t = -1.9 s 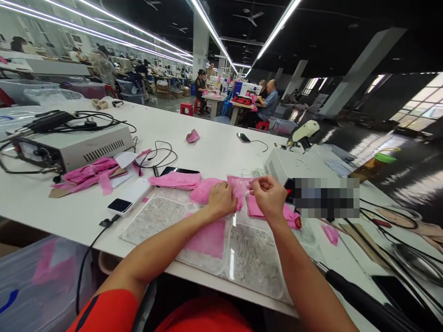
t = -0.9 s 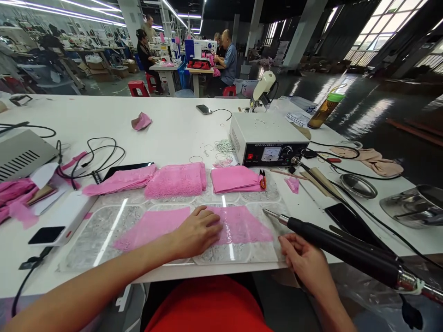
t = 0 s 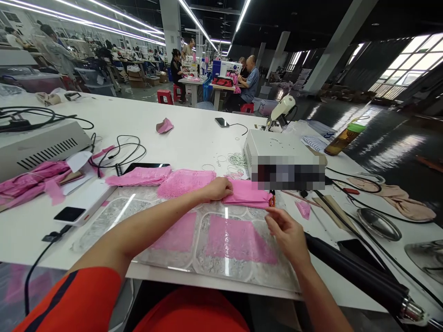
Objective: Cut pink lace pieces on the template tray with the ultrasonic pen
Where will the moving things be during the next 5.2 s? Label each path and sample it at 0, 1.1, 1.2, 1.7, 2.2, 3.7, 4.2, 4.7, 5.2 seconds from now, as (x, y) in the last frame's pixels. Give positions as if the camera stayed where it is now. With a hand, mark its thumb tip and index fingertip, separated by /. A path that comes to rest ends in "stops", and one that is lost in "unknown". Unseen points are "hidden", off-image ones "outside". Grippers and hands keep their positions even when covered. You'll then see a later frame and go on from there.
plain pink fabric piece: (248, 192) (237, 238) (237, 239) (236, 239) (235, 238) (217, 250) stops
left hand: (228, 193)/(226, 197) (217, 239)/(216, 247) (217, 239)/(216, 248) (214, 245)/(215, 249) (214, 244)/(214, 251) (166, 213)/(157, 222) (155, 227)/(155, 228) (146, 232)/(150, 231) (140, 235)/(143, 230)
right hand: (266, 215)/(264, 210) (262, 256)/(253, 254) (261, 259)/(252, 255) (262, 261)/(252, 255) (262, 262)/(253, 255) (180, 214)/(177, 212) (199, 216)/(200, 222) (200, 241)/(199, 246) (192, 243)/(191, 248)

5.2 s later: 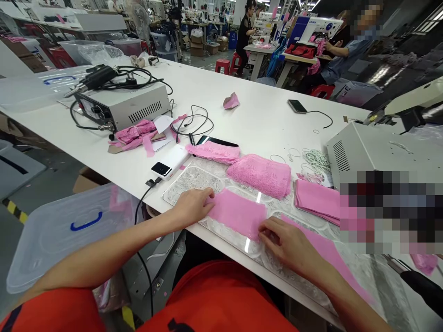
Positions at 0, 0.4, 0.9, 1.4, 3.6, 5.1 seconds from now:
black ultrasonic pen: (426, 290) (426, 290) (426, 290) (426, 290) outside outside
plain pink fabric piece: (323, 251) (323, 251) (323, 251) (307, 245) stops
plain pink fabric piece: (235, 213) (238, 213) (236, 211) (238, 201) stops
left hand: (211, 203)/(211, 199) (212, 202)/(218, 198) (212, 203)/(217, 202) (230, 212)/(238, 209) (336, 282)/(359, 281) (332, 281)/(352, 277)
right hand: (263, 232)/(260, 236) (269, 209)/(267, 209) (267, 208)/(266, 209) (327, 248)/(321, 250) outside outside

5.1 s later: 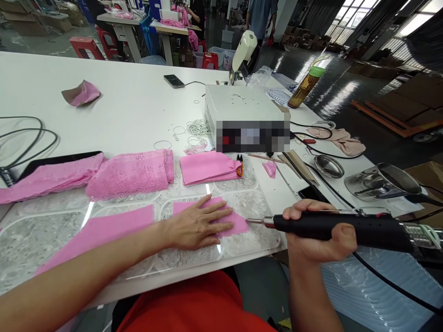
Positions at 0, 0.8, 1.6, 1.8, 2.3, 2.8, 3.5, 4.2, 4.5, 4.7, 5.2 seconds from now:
black ultrasonic pen: (339, 228) (345, 232) (340, 236) (330, 249) (227, 286) (176, 308) hidden hidden hidden hidden hidden
left hand: (220, 243)/(234, 226) (220, 242)/(235, 226) (220, 244)/(234, 227) (219, 246)/(233, 225) (173, 242)/(189, 229) (174, 243)/(189, 227) unknown
right hand: (346, 227)/(311, 211) (345, 229)/(314, 215) (336, 231)/(309, 219) (350, 240)/(317, 220) (295, 249)/(267, 222) (261, 250)/(237, 227) (217, 260)/(198, 236) (211, 264)/(196, 244) (213, 263)/(193, 238) (196, 264)/(177, 240) (169, 274)/(155, 248)

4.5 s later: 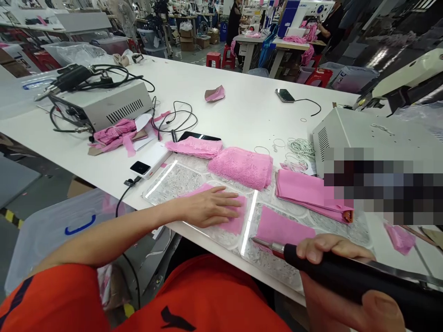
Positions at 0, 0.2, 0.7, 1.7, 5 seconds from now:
black ultrasonic pen: (363, 281) (345, 270) (320, 262) (319, 256) hidden
left hand: (229, 222)/(240, 219) (216, 228)/(230, 222) (212, 224)/(227, 221) (211, 223)/(225, 219) (193, 207)/(203, 206)
right hand: (376, 294)/(336, 252) (354, 280)/(317, 242) (322, 268)/(296, 235) (322, 261)/(296, 232) unknown

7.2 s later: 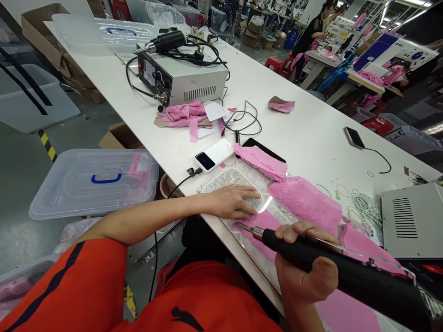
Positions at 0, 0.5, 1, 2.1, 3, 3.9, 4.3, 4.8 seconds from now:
black ultrasonic pen: (336, 269) (369, 274) (382, 252) (376, 250) (434, 273) outside outside outside
left hand: (248, 220)/(255, 216) (250, 216)/(256, 213) (249, 228)/(260, 227) (249, 227)/(260, 228) (248, 223)/(264, 223) (257, 220)/(272, 221) stops
right hand: (322, 255)/(309, 235) (357, 257)/(340, 238) (367, 232)/(355, 221) (361, 232)/(354, 221) (410, 246)/(394, 233) outside/(442, 280) outside outside

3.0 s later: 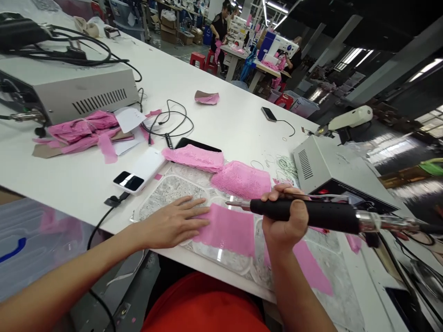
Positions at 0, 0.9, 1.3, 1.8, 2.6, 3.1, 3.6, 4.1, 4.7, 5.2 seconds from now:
black ultrasonic pen: (308, 214) (344, 229) (342, 228) (353, 239) (357, 242) (355, 243) (336, 229) (317, 223) (303, 215) (303, 215)
left hand: (197, 232)/(212, 224) (205, 224)/(219, 218) (204, 225)/(220, 218) (205, 227)/(219, 217) (204, 228)/(219, 218) (204, 228)/(219, 217) (205, 231)/(218, 217) (205, 233)/(215, 219) (206, 234)/(214, 220) (202, 234)/(211, 220)
right hand: (294, 200)/(286, 193) (327, 216)/(320, 211) (326, 216)/(320, 212) (332, 228)/(323, 220) (338, 233)/(327, 225) (335, 234)/(322, 229) (317, 215)/(311, 210) (299, 210)/(295, 207) (286, 204)/(282, 200) (285, 203)/(279, 198)

